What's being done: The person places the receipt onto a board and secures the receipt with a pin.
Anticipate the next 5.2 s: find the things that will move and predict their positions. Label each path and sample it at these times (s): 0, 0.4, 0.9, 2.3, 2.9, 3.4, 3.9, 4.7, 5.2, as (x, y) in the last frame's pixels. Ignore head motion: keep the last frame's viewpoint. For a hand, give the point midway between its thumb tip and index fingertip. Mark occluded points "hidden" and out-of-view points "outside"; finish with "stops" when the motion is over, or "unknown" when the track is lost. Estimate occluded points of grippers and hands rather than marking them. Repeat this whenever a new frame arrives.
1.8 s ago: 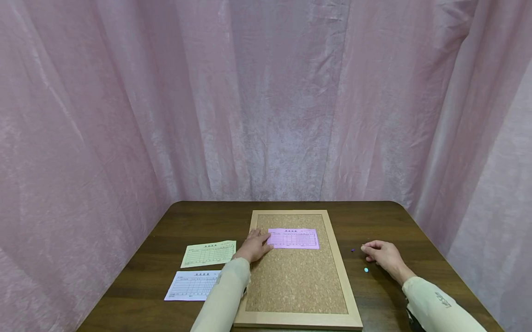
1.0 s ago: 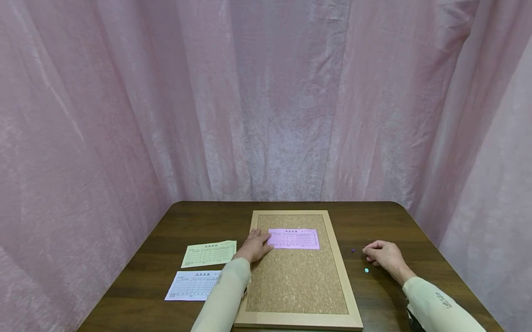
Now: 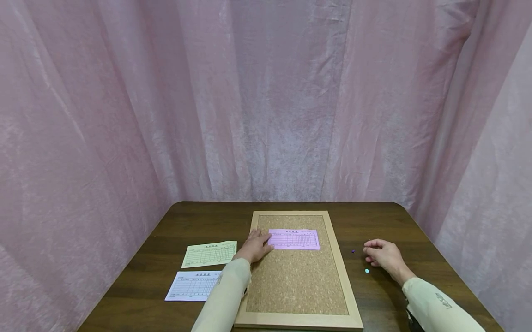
small metallic push pin: (365, 249) (366, 248) (366, 248) (352, 241) (342, 237) (334, 232) (327, 229) (315, 223) (310, 221)
right hand: (361, 249) (361, 247) (361, 247) (349, 240) (339, 235) (331, 231) (324, 228) (312, 222) (307, 220)

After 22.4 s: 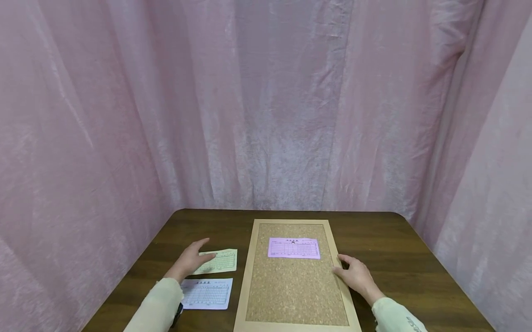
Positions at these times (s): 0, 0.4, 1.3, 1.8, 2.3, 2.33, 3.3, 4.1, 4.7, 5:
left hand: (210, 245) (202, 247) (188, 253) (187, 255) stops

